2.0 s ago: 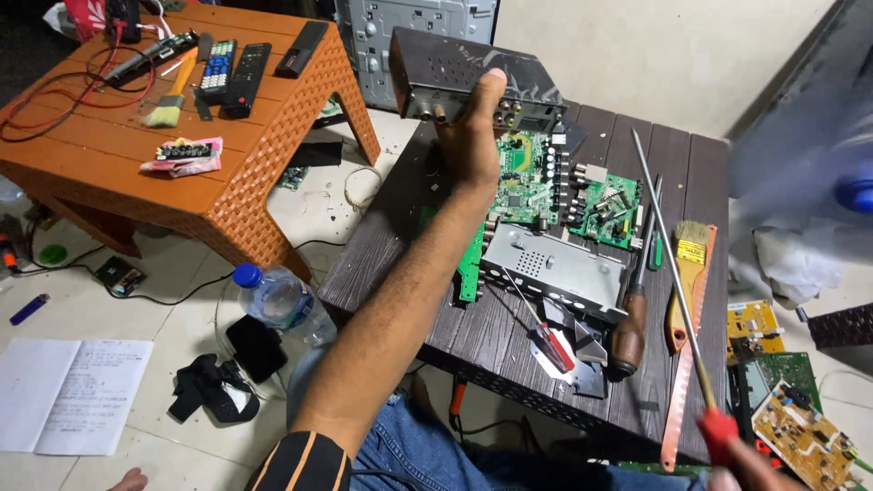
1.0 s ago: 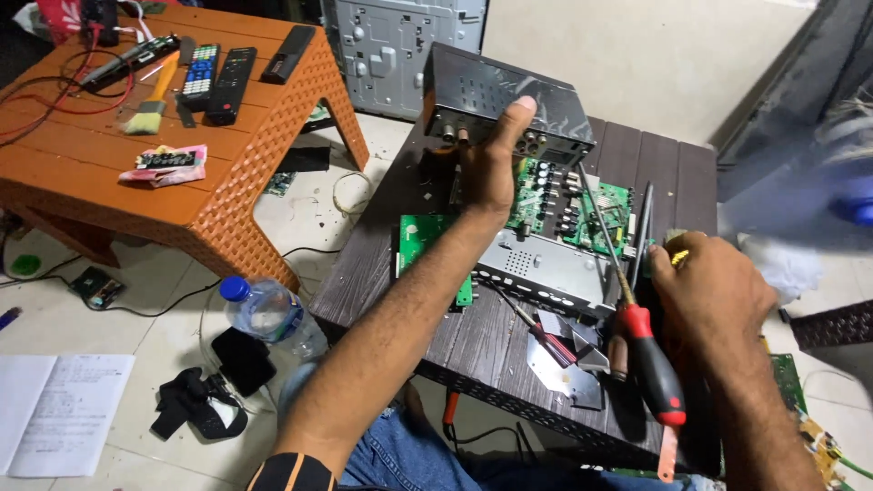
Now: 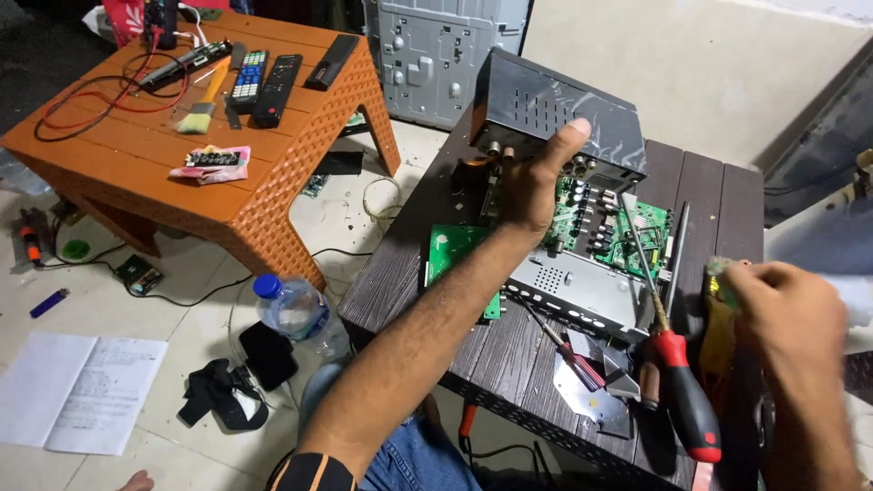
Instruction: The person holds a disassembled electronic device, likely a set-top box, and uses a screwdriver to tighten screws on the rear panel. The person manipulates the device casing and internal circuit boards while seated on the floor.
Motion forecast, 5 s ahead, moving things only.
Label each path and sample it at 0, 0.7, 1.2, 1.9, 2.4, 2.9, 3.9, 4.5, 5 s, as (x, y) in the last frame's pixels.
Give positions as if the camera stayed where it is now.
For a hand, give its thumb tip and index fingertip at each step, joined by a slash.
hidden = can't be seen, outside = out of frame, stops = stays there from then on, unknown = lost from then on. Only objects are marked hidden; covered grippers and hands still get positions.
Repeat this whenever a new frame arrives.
black set-top box: (559, 120) (557, 130) (557, 129) (558, 130) (558, 127) (565, 131) (578, 144) (577, 131) (561, 133)
small screwdriver with green handle: (723, 280) (685, 233) (679, 232) (674, 235) (673, 238) (672, 241) (677, 255) (674, 258) (665, 249)
left hand: (577, 131)/(580, 125) (570, 121)/(579, 130) (569, 119)/(582, 128) (570, 121)/(572, 108) (578, 121)/(583, 113) (593, 135)/(595, 129) (608, 146)/(604, 183) (613, 152)/(609, 189) (602, 145)/(595, 168)
right hand: (732, 268)/(730, 289) (686, 239)/(685, 236) (686, 239)/(683, 236) (682, 243)/(676, 239) (678, 245)/(675, 240) (661, 240)/(664, 219) (694, 281)/(681, 240) (670, 233)/(624, 238) (686, 266)/(684, 275)

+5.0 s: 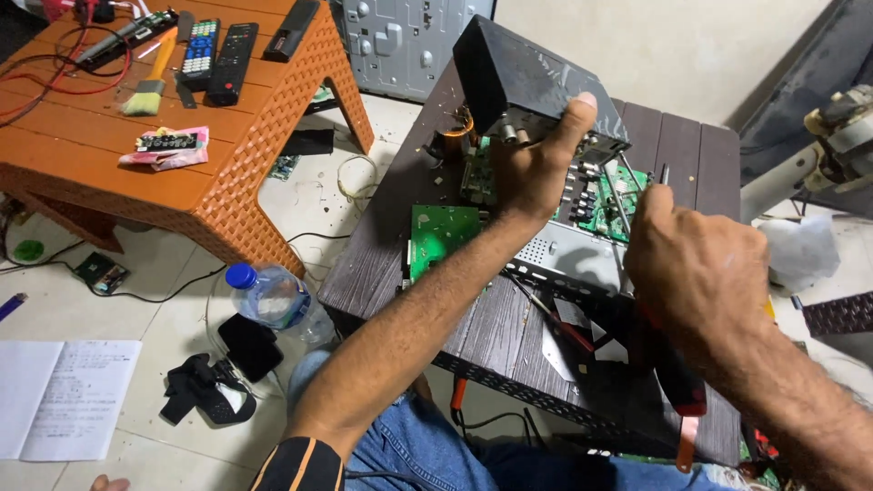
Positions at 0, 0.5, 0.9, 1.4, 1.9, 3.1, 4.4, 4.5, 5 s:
small screwdriver with green handle: (649, 207) (654, 193) (651, 201) (654, 199) (663, 198) (675, 213) (667, 197) (673, 197) (682, 190)
left hand: (583, 101)/(576, 127) (583, 96)/(575, 151) (586, 102)/(576, 157) (575, 97)/(579, 94) (584, 113)/(584, 141) (574, 105)/(583, 146) (577, 97)/(588, 120) (573, 96)/(574, 88) (567, 103)/(576, 115)
right hand: (669, 225)/(667, 234) (639, 176)/(614, 187) (628, 184)/(643, 212) (647, 187)/(627, 179) (639, 194)/(649, 172) (667, 194)/(631, 166) (670, 192)/(655, 209) (672, 188)/(646, 187) (746, 153)/(651, 233)

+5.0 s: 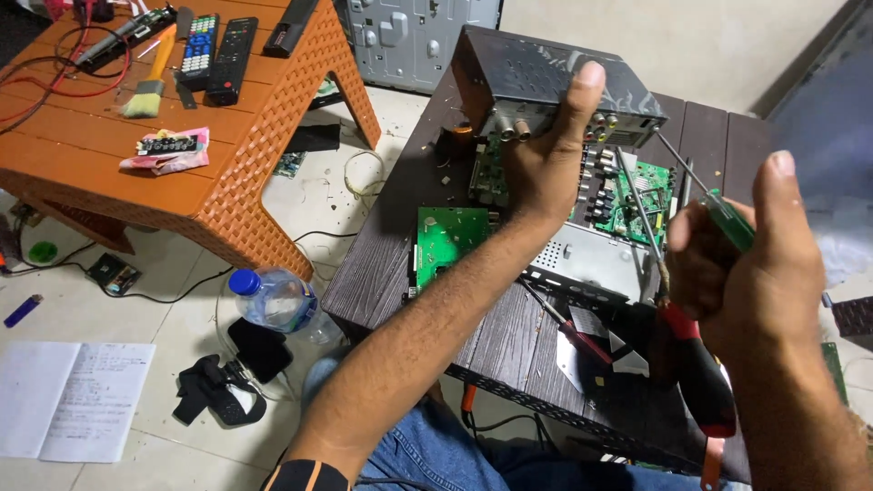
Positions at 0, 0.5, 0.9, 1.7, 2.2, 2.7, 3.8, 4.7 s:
small screwdriver with green handle: (711, 198) (697, 197) (705, 186) (710, 187) (711, 180) (718, 183) (709, 180) (700, 183)
left hand: (580, 100)/(591, 111) (585, 99)/(582, 86) (573, 91)/(573, 80) (574, 87)/(577, 87) (570, 86)/(582, 95) (566, 89)/(584, 122) (567, 82)/(573, 90) (565, 84)/(564, 76)
right hand: (788, 158)/(675, 244) (675, 195)/(711, 261) (708, 183)/(684, 228) (706, 183)/(706, 195) (722, 178)/(709, 182) (738, 179)/(744, 149) (744, 166)/(738, 174) (703, 190)/(717, 167)

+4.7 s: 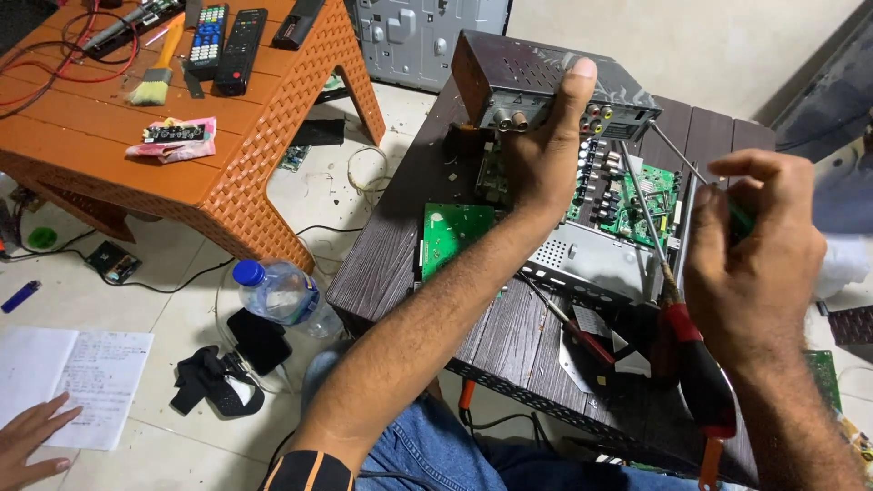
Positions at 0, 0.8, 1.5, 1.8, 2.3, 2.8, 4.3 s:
small screwdriver with green handle: (711, 187) (703, 179) (716, 187) (714, 187) (707, 190) (716, 195) (725, 198)
left hand: (581, 84)/(577, 77) (573, 72)/(572, 72) (572, 77)/(581, 83) (570, 73)/(584, 114) (567, 68)/(577, 115) (589, 87)/(596, 94) (584, 86)/(597, 121)
right hand: (714, 193)/(729, 171) (707, 199)/(720, 177) (727, 177)/(731, 167) (718, 184)/(723, 185) (718, 192)/(718, 190) (721, 183)/(715, 188) (755, 182)/(746, 152)

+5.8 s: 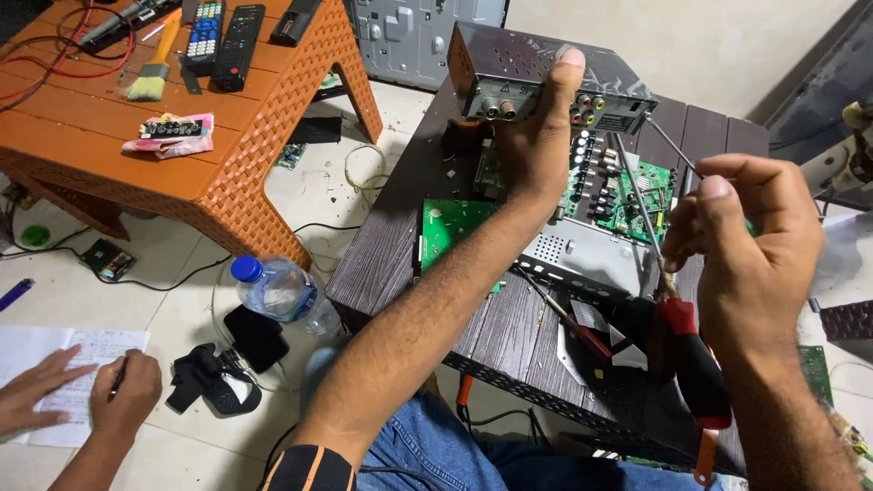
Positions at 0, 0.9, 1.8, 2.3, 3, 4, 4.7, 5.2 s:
black set-top box: (550, 78) (511, 237) (487, 285) (489, 286) (497, 283) (531, 182) (523, 185) (523, 187)
small screwdriver with green handle: (704, 179) (658, 359) (653, 416) (641, 397) (652, 413) (668, 296) (671, 307) (662, 302)
left hand: (570, 71)/(579, 80) (534, 262)/(514, 215) (499, 311)/(489, 341) (510, 315)/(482, 350) (509, 312)/(478, 271) (550, 211)/(551, 215) (536, 211)/(537, 220) (539, 209)/(537, 223)
right hand: (715, 176)/(707, 174) (659, 369)/(634, 339) (702, 437)/(661, 388) (644, 414)/(634, 400) (654, 421)/(677, 394) (664, 309)/(664, 295) (671, 304)/(699, 300) (660, 300)/(675, 304)

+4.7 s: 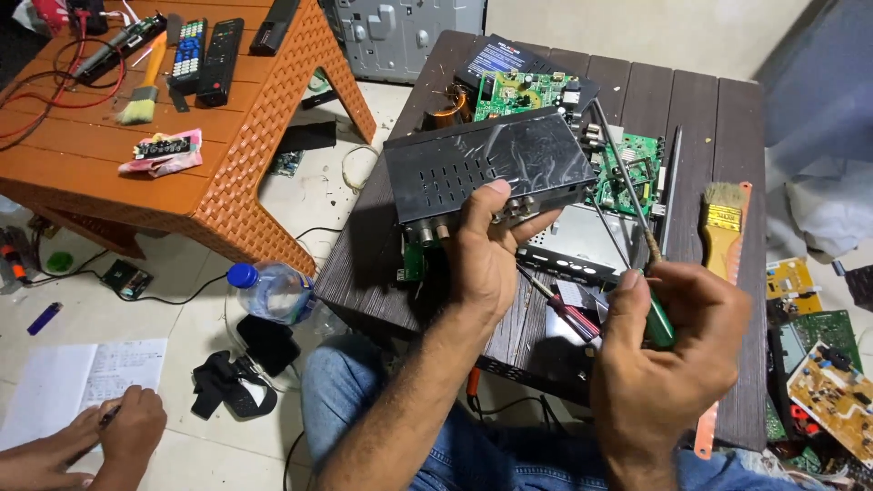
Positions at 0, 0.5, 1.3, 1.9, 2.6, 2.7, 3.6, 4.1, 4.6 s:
right hand: (635, 276)/(663, 269) (623, 272)/(641, 275) (631, 277)/(665, 271) (660, 280)/(671, 269) (663, 286)/(675, 272) (653, 289)/(681, 270) (662, 281)/(691, 265) (649, 294)/(684, 267) (641, 290)/(659, 275)

